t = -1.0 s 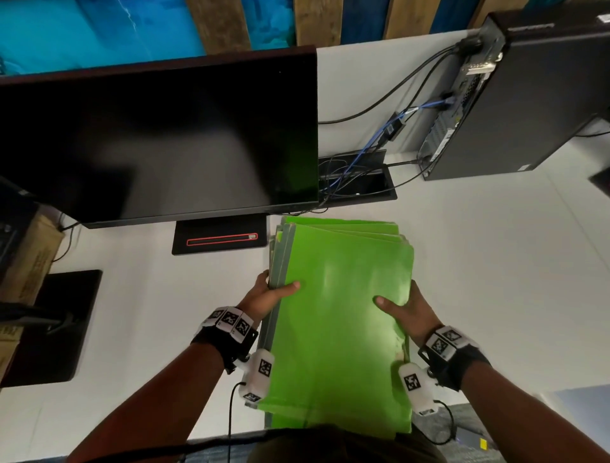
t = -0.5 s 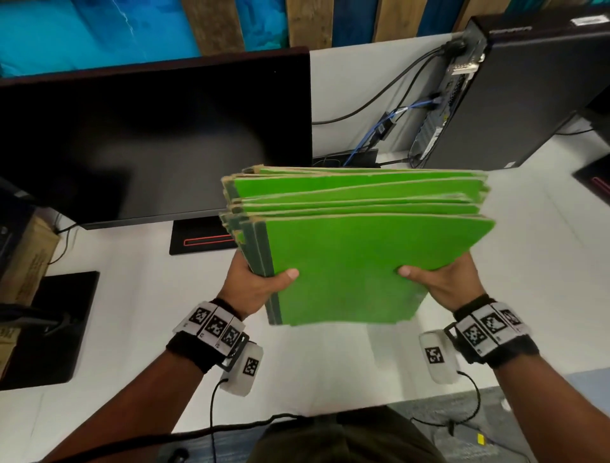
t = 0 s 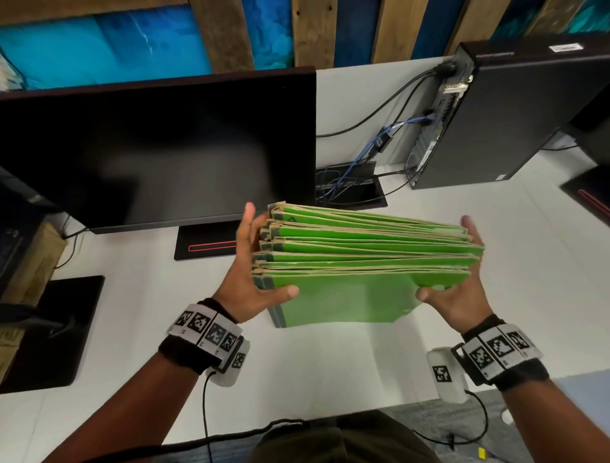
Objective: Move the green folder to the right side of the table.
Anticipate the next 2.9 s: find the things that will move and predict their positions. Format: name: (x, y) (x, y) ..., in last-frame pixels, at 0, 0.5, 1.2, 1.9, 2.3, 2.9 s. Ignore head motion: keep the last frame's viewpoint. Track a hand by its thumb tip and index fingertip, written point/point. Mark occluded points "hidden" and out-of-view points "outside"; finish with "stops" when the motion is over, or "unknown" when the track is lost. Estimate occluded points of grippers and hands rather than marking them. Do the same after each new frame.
stack of green folders: (362, 269) (360, 275) (353, 279) (406, 261) (516, 286) (523, 288)
left hand: (300, 280)/(255, 202) (310, 275)/(297, 242) (312, 289)/(273, 215) (372, 268)/(337, 249) (487, 259)/(454, 276) (520, 259)/(479, 289)
right hand: (422, 286)/(450, 221) (429, 275)/(453, 219) (419, 279)/(417, 255) (465, 237)/(465, 237) (549, 245)/(557, 271) (551, 254)/(567, 279)

